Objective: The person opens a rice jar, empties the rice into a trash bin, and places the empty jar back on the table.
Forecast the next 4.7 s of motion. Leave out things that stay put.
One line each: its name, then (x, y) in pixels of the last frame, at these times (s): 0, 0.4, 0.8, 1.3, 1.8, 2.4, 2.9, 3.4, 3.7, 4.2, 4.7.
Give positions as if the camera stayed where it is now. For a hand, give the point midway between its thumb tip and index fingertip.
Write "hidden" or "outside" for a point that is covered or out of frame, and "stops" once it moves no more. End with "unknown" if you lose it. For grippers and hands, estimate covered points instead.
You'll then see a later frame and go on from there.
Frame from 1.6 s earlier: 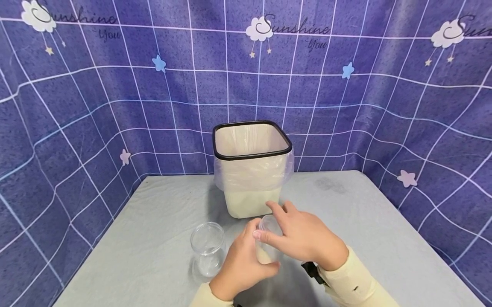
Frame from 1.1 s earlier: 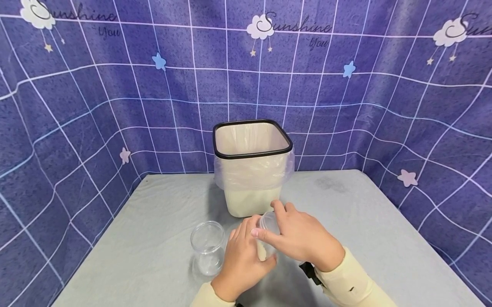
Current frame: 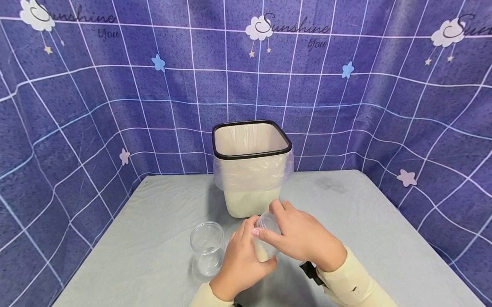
clear plastic rice jar: (265, 243) (265, 243) (265, 243) (265, 242) (265, 238) (262, 232) (258, 226) (252, 219) (250, 216) (246, 210) (243, 205)
clear round plastic lid: (272, 224) (272, 224) (273, 225) (273, 224) (275, 220) (280, 213) (283, 211) stops
left hand: (263, 239) (263, 240) (266, 241) (266, 241) (265, 236) (262, 232) (260, 224) (251, 217) (250, 215) (243, 209) (241, 203)
right hand: (261, 226) (259, 226) (259, 227) (259, 226) (259, 219) (263, 211) (265, 208) stops

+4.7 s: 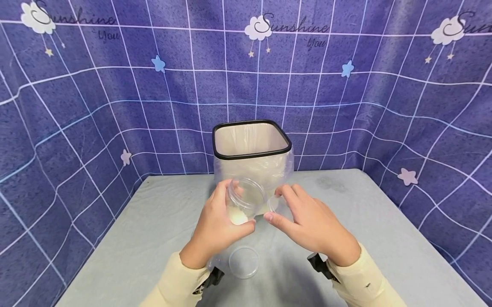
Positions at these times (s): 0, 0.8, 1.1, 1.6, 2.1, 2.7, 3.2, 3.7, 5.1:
clear plastic rice jar: (243, 205) (235, 188) (231, 179) (224, 165) (222, 154) (219, 147) (216, 143) (215, 139) (209, 136)
clear round plastic lid: (284, 208) (284, 210) (283, 210) (282, 212) (282, 211) (283, 211) (283, 212) (290, 229) (303, 250)
left hand: (240, 203) (231, 185) (227, 176) (220, 161) (218, 153) (216, 144) (213, 142) (212, 139) (206, 136)
right hand: (266, 207) (265, 209) (265, 209) (264, 210) (265, 210) (265, 211) (265, 212) (268, 232) (286, 248)

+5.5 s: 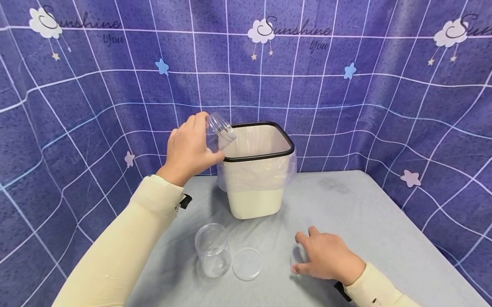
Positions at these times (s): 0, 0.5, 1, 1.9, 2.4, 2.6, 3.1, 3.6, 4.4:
right hand: (291, 257) (293, 264) (291, 238) (287, 144) (279, 121) (280, 123) (278, 131) stops

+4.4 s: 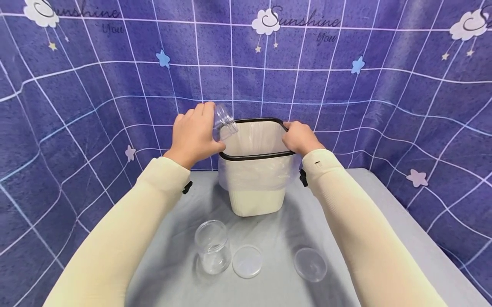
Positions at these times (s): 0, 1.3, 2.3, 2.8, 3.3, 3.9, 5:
left hand: (212, 127) (213, 123) (216, 123) (215, 123) (214, 124) (216, 122) (218, 117)

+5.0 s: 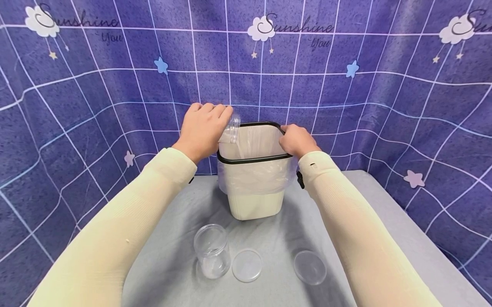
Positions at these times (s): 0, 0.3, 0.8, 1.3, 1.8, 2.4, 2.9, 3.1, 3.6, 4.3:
clear plastic rice jar: (218, 125) (218, 125) (219, 122) (220, 121) (221, 122) (221, 123) (220, 124) (221, 122) (224, 119) (229, 119)
left hand: (215, 121) (216, 122) (218, 117) (219, 116) (220, 118) (219, 118) (217, 119) (218, 116) (223, 111) (229, 110)

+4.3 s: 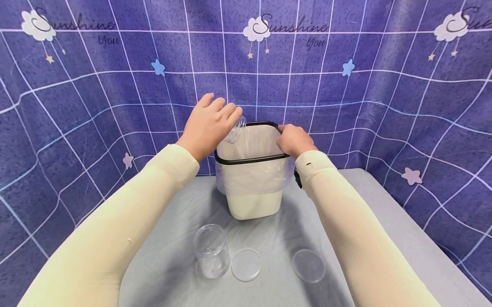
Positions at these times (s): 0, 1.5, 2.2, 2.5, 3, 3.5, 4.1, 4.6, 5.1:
clear plastic rice jar: (224, 119) (233, 118) (240, 125) (235, 109) (245, 114) (242, 111) (233, 115) (233, 112) (238, 142)
left hand: (225, 110) (235, 117) (245, 133) (242, 119) (247, 123) (243, 125) (234, 110) (226, 112) (233, 142)

